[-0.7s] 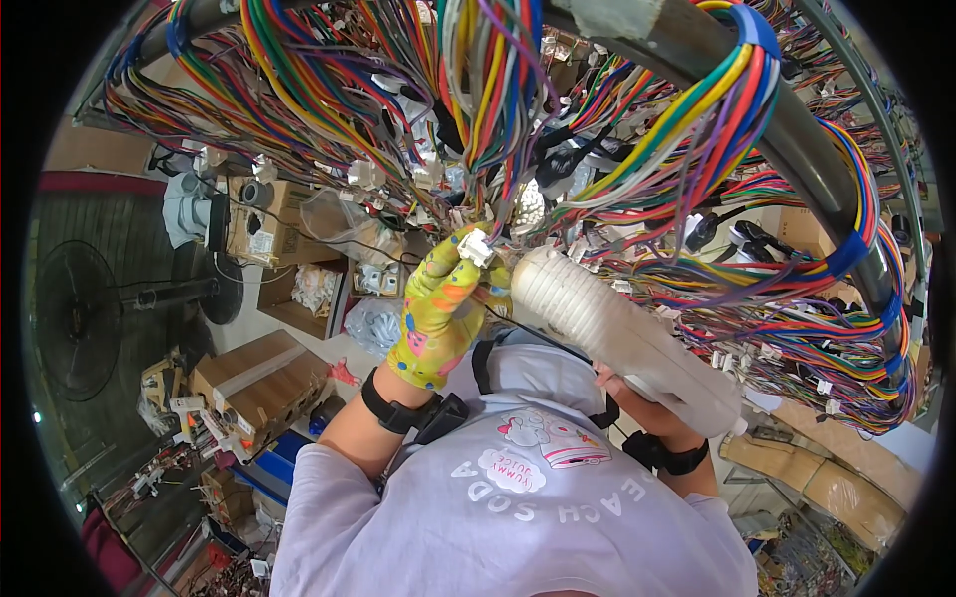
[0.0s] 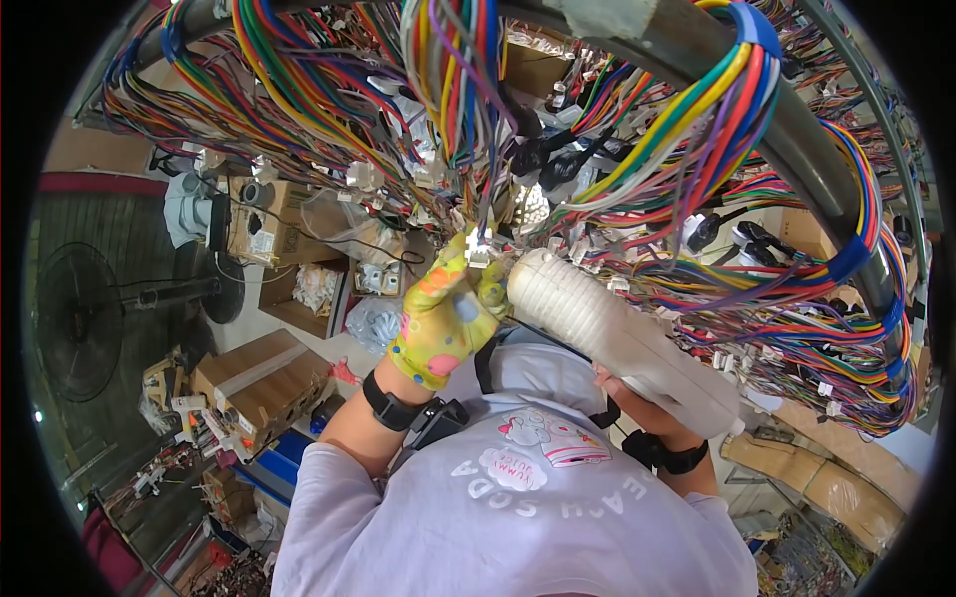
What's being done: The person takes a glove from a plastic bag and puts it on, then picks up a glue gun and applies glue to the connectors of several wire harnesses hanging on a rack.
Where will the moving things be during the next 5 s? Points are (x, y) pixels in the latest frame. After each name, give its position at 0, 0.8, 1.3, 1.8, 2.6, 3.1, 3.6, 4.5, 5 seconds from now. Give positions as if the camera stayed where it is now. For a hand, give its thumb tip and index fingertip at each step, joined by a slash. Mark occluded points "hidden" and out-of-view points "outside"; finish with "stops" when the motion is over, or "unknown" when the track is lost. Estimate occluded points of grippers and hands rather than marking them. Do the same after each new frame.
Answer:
white glue gun: (618, 337) (621, 339) (618, 344) (617, 345) (614, 350) (617, 349) (623, 351) (635, 400) (652, 413)
left hand: (456, 259)/(483, 226) (439, 261)/(494, 239) (436, 264)/(489, 242) (441, 265)/(493, 241) (449, 269)/(479, 232) (448, 267)/(479, 227) (452, 261)/(476, 226) (533, 282)/(567, 259) (557, 310)/(572, 271)
right hand: (610, 377)/(609, 370) (609, 377)/(610, 370) (603, 382)/(604, 355) (602, 390)/(605, 350) (601, 391)/(605, 350) (606, 388)/(604, 356) (616, 388)/(615, 358) (602, 443)/(628, 402) (620, 454)/(645, 423)

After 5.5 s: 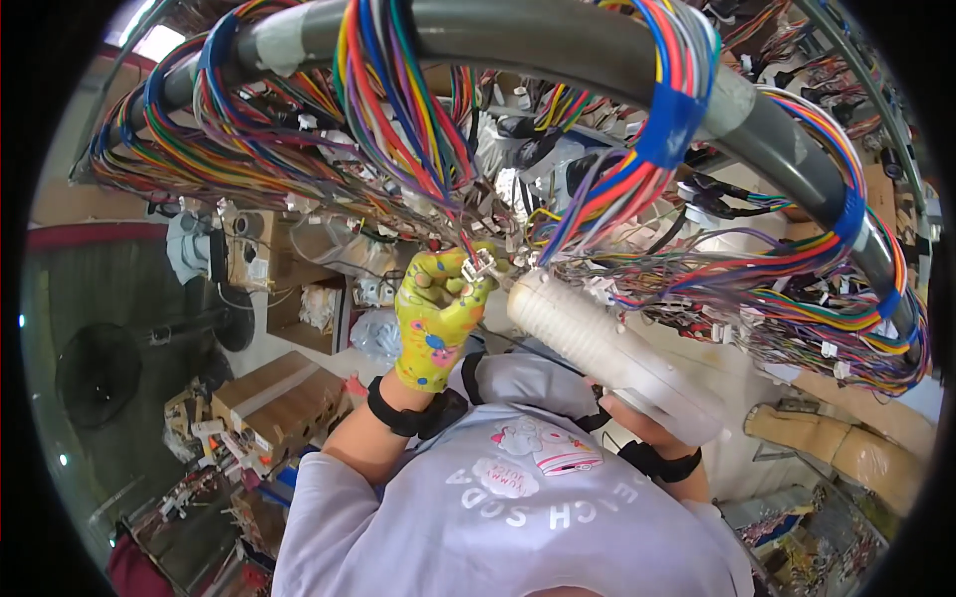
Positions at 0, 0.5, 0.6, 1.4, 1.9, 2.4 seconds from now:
right hand: (604, 407)/(609, 356) (602, 403)/(597, 357) (600, 400)/(596, 359) (607, 390)/(602, 375) stops

